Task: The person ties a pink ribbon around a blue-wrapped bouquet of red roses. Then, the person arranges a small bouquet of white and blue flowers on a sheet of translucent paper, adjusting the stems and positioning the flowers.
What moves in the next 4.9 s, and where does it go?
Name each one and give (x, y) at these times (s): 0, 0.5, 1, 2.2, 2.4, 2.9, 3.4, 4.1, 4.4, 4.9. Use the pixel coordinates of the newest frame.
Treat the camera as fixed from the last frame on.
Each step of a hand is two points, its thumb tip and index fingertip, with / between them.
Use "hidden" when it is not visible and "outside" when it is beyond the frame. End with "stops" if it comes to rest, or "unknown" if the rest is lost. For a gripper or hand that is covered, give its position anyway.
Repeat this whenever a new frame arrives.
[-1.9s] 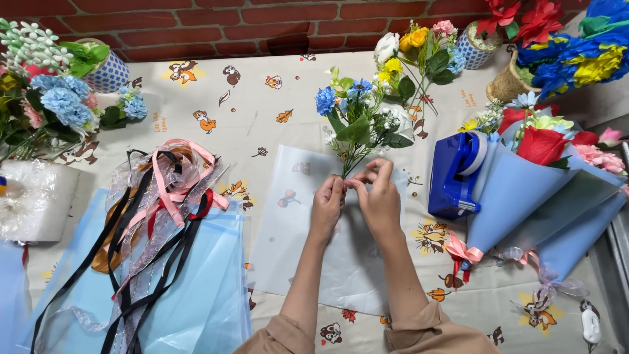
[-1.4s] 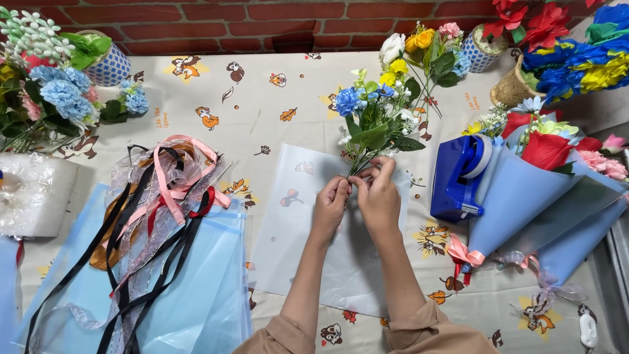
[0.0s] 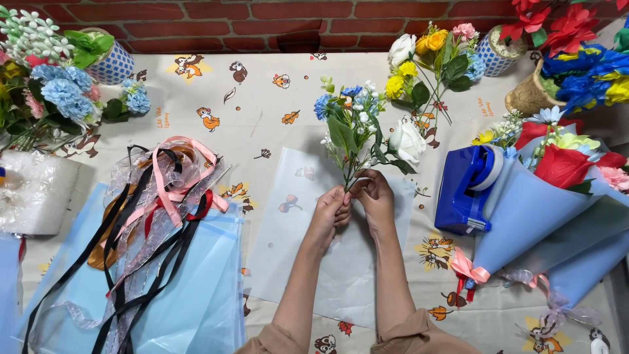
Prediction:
small white and blue flower bouquet: (362, 133) (358, 133) (360, 135) (382, 131) (375, 133) (384, 135) (380, 136) (372, 134) (387, 139) (388, 143)
left hand: (344, 187)/(347, 203) (343, 187)/(346, 202) (345, 190)/(346, 205) (358, 193)/(354, 195) (351, 190)/(348, 191) (354, 196)/(350, 198) (354, 195)/(352, 197) (352, 193)/(348, 194) (358, 198)/(354, 199) (364, 202)/(361, 204)
right hand: (349, 185)/(356, 174) (351, 186)/(352, 185) (350, 192)/(349, 192) (359, 185)/(361, 181) (358, 188)/(358, 187) (357, 189)/(358, 186) (357, 191)/(361, 184) (359, 189)/(358, 183) (356, 195)/(361, 186) (357, 200)/(364, 193)

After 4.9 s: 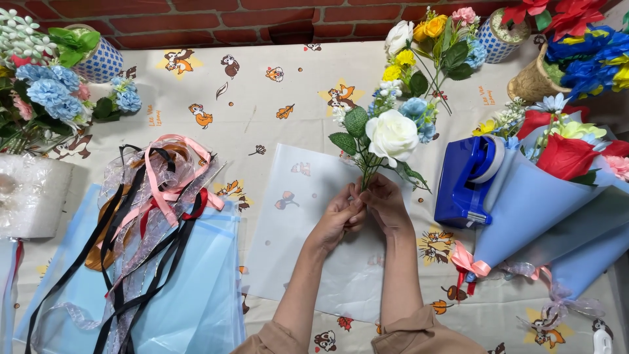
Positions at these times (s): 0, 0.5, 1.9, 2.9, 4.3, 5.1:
small white and blue flower bouquet: (385, 136) (393, 148) (372, 129) (361, 124) (361, 121) (373, 124)
left hand: (362, 197)/(359, 199) (371, 209)/(367, 208) (361, 193)/(365, 200) (351, 183)/(353, 187) (352, 181)/(355, 186) (356, 185)/(360, 192)
right hand: (355, 195)/(361, 187) (365, 201)/(375, 198) (363, 182)/(368, 175) (354, 179)/(367, 174) (356, 177)/(366, 162) (359, 181)/(372, 171)

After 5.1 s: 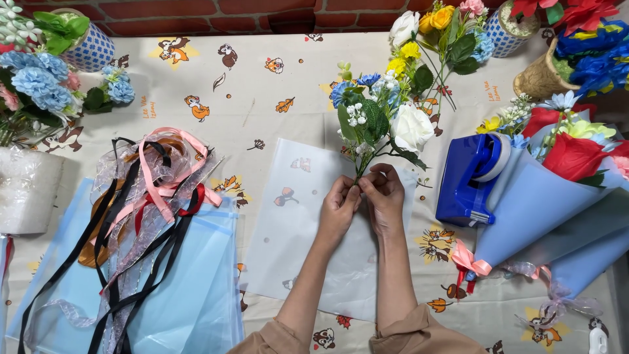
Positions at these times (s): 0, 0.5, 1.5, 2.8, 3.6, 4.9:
small white and blue flower bouquet: (375, 122) (375, 122) (370, 119) (385, 119) (388, 153) (352, 211)
translucent white wrapping sheet: (329, 229) (329, 229) (329, 229) (329, 229) (329, 229) (343, 240)
left hand: (358, 185)/(361, 191) (357, 185)/(362, 191) (355, 182)/(357, 188) (363, 189)/(363, 187) (368, 225)/(376, 228) (347, 288)/(349, 261)
right hand: (361, 180)/(374, 169) (360, 180)/(375, 173) (356, 175)/(360, 169) (360, 177)/(364, 173) (366, 222)/(372, 217) (360, 259)/(363, 251)

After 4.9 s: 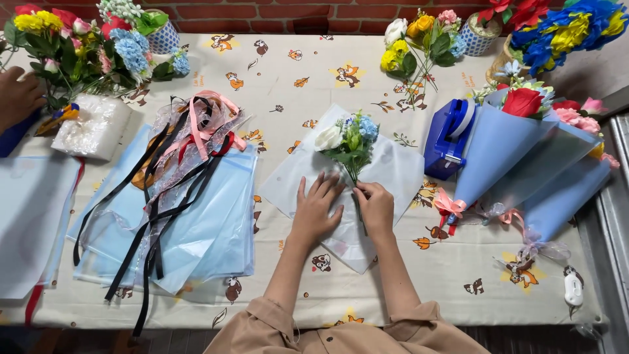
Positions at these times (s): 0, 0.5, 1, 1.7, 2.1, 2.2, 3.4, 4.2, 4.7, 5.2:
small white and blue flower bouquet: (350, 148) (346, 140) (335, 138) stops
translucent white wrapping sheet: (343, 185) (341, 183) (335, 178) stops
left hand: (343, 208)/(345, 186) (310, 187)/(311, 176) (301, 181)/(304, 173) (332, 180)/(341, 175) (335, 183)/(339, 179) (335, 183)/(338, 179) (338, 183)/(338, 184) (341, 185)/(340, 181) stops
right hand: (355, 188)/(358, 183) (349, 184)/(350, 182) (337, 177)/(340, 174) (339, 183)/(347, 176) (346, 208)/(346, 200) (347, 211)/(346, 204) (452, 157)/(451, 151) (455, 151)/(457, 159) (449, 168)/(454, 174) (447, 165)/(450, 165)

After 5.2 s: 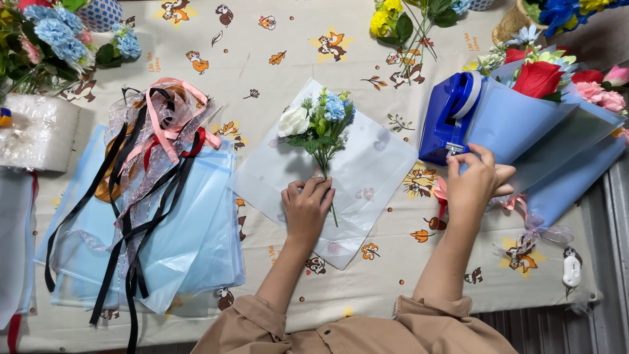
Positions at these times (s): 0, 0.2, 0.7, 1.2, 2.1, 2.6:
left hand: (333, 190)/(329, 182) (333, 189)/(329, 183) (330, 191)/(325, 192) (330, 190)/(324, 192) (332, 193)/(325, 194) (316, 206)/(327, 195)
right hand: (449, 160)/(453, 160) (452, 162)/(455, 165) (450, 163)/(449, 172) (447, 162)/(450, 171) (412, 169)/(408, 171) (330, 181)/(333, 154)

